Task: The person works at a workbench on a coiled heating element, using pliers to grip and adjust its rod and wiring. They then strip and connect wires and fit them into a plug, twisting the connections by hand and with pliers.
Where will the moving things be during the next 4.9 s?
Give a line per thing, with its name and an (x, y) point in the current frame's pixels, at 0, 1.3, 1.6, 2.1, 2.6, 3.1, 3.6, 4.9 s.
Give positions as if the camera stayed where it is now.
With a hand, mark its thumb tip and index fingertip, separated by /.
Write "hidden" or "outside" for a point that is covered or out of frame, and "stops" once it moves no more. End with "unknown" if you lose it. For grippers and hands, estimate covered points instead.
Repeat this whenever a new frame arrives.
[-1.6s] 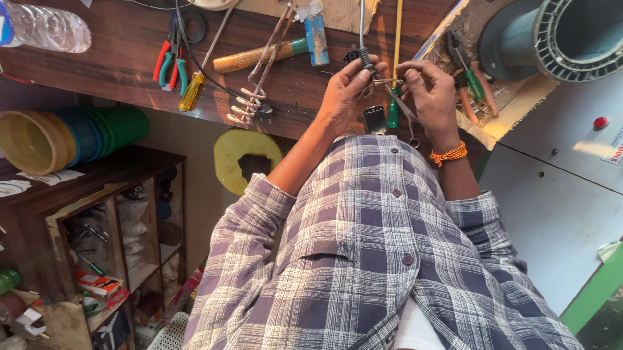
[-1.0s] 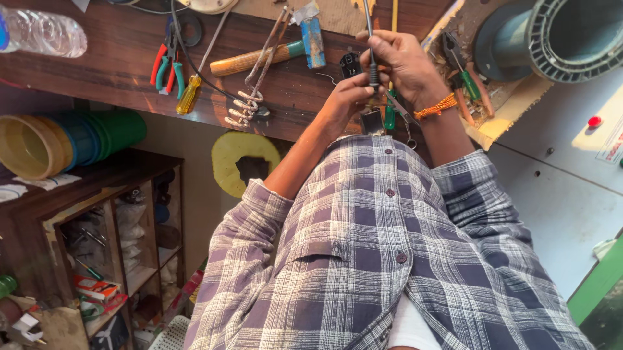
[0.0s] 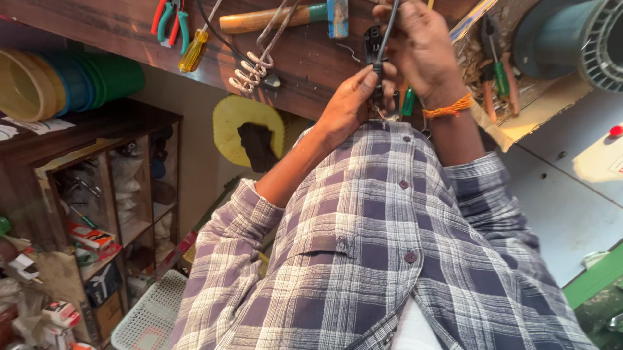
black power cord with ribbed sleeve: (378, 66) (388, 28) (395, 17) outside outside outside outside outside
left hand: (368, 71)/(388, 72) (371, 52)/(381, 17) (384, 53)/outside (392, 29)/outside (398, 12)/outside (395, 17)/outside (401, 17)/outside (406, 17)/outside
right hand: (409, 10)/(388, 14) (390, 61)/(383, 60) (396, 55)/(396, 63) (398, 37)/(389, 35) (408, 20)/(399, 16) (401, 23)/(395, 16) (417, 16)/(404, 26) (422, 40)/(414, 34)

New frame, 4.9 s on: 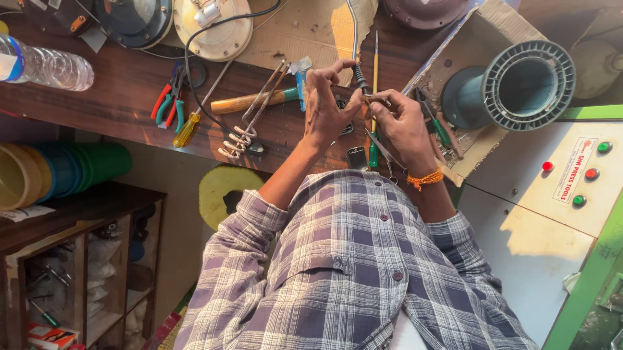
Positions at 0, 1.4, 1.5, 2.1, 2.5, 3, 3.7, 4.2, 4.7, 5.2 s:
black power cord with ribbed sleeve: (358, 74) (350, 99) (352, 101) (360, 84) (359, 77) (369, 72) (365, 59) (367, 68) (369, 67) (360, 71)
left hand: (359, 92)/(336, 75) (336, 75)/(353, 83) (343, 75)/(359, 82) (356, 80)/(358, 64) (354, 66)/(356, 57) (364, 68)/(360, 55) (384, 95)/(382, 84) (381, 99)/(382, 77) (361, 87)/(365, 81) (345, 83)/(353, 80)
right hand: (374, 107)/(367, 103) (360, 127)/(355, 112) (362, 125)/(358, 110) (389, 99)/(385, 94) (380, 99)/(376, 94) (392, 102)/(390, 92) (379, 98)/(391, 81) (397, 82)/(397, 81) (406, 86)/(391, 90) (387, 95)/(383, 95)

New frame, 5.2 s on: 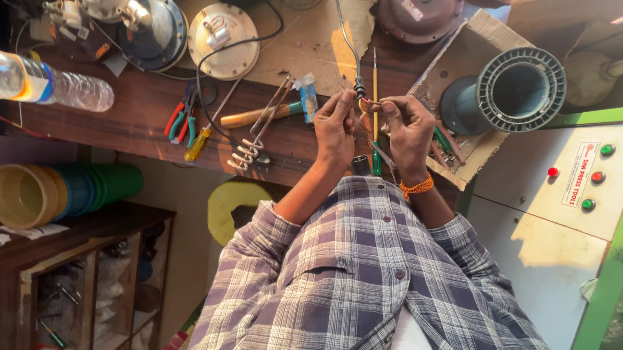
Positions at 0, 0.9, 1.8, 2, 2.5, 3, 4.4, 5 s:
black power cord with ribbed sleeve: (359, 83) (338, 98) (352, 98) (350, 99) (347, 100) (345, 93) (361, 74) (316, 98)
left hand: (346, 95)/(354, 92) (324, 100)/(334, 101) (333, 106)/(343, 108) (331, 106)/(342, 110) (328, 106)/(339, 108) (328, 102)/(337, 102) (288, 90)/(319, 81) (309, 105)/(316, 103)
right hand: (385, 104)/(383, 104) (365, 110)/(345, 98) (372, 108)/(366, 89) (361, 126)/(354, 111) (355, 136)/(354, 106) (354, 126)/(355, 86) (368, 96)/(363, 93) (305, 124)/(299, 120)

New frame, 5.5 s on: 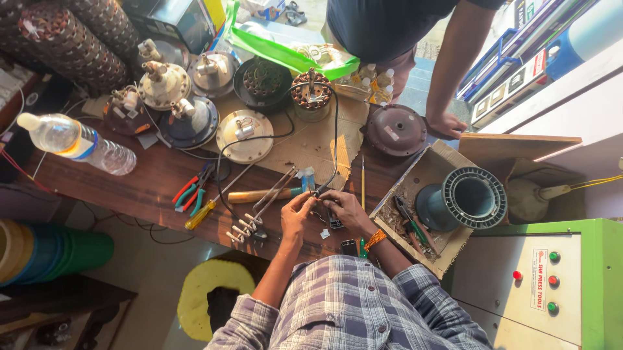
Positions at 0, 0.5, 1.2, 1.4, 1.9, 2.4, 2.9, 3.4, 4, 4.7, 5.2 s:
black power cord with ribbed sleeve: (321, 189) (324, 192) (333, 198) (333, 203) (339, 204) (334, 200) (333, 200) (330, 200) (335, 201) (351, 198) (356, 195)
left hand: (315, 194)/(315, 187) (312, 193)/(322, 196) (315, 189)/(335, 200) (331, 194)/(339, 201) (335, 205)/(343, 200) (332, 202)/(338, 196) (331, 211)/(337, 202) (332, 205)/(338, 197) (333, 201)/(336, 191) (345, 215)/(348, 192) (353, 222)/(350, 195)
right hand: (323, 201)/(319, 198) (329, 195)/(333, 199) (341, 212)/(342, 208) (344, 221)/(343, 215) (341, 193)/(336, 197) (377, 183)/(343, 194) (374, 183)/(334, 198) (368, 178)/(327, 194) (360, 194)/(341, 195) (354, 213)/(355, 199) (360, 208)/(360, 196)

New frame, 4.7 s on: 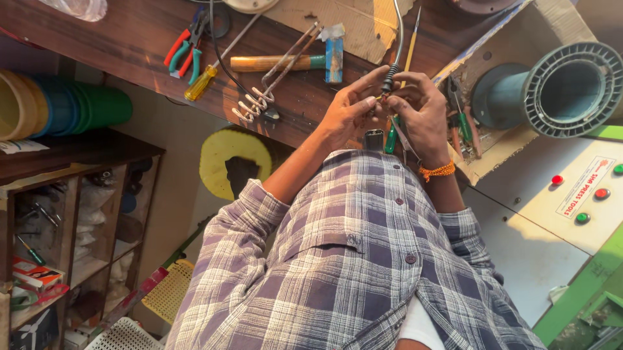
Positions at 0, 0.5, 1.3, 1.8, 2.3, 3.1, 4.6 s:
black power cord with ribbed sleeve: (389, 77) (397, 74) (382, 63) (402, 88) (393, 69) (327, 24) (383, 63)
left hand: (377, 100)/(386, 67) (386, 111)/(389, 73) (382, 40)/(394, 47) (403, 65)/(413, 70) (390, 50)/(404, 51) (309, 13)/(325, 9) (373, 50)/(387, 46)
right hand: (389, 99)/(394, 79) (399, 93)/(402, 75) (385, 92)/(388, 84) (409, 119)/(410, 124) (424, 115)/(408, 106) (420, 108)/(404, 124) (387, 110)/(388, 98)

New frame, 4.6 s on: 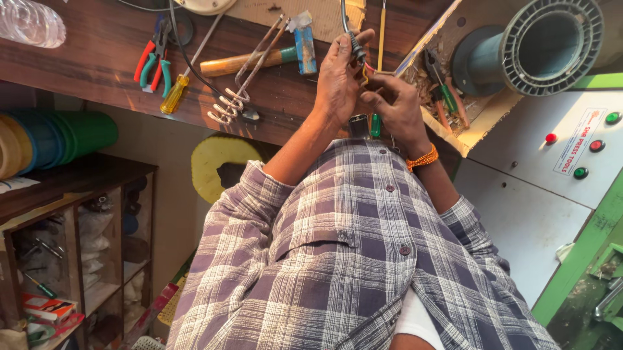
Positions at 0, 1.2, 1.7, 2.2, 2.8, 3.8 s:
black power cord with ribbed sleeve: (355, 46) (363, 62) (369, 74) (367, 70) (366, 77) (369, 67)
left hand: (342, 34)/(357, 28) (361, 49)/(366, 41) (369, 56)/(379, 55) (368, 53)/(376, 52) (367, 59)/(373, 59) (378, 71)/(379, 56)
right hand: (366, 93)/(366, 81) (380, 83)/(382, 82) (395, 81)/(387, 95) (380, 87)/(383, 80) (385, 86)/(385, 98) (400, 81)/(393, 89)

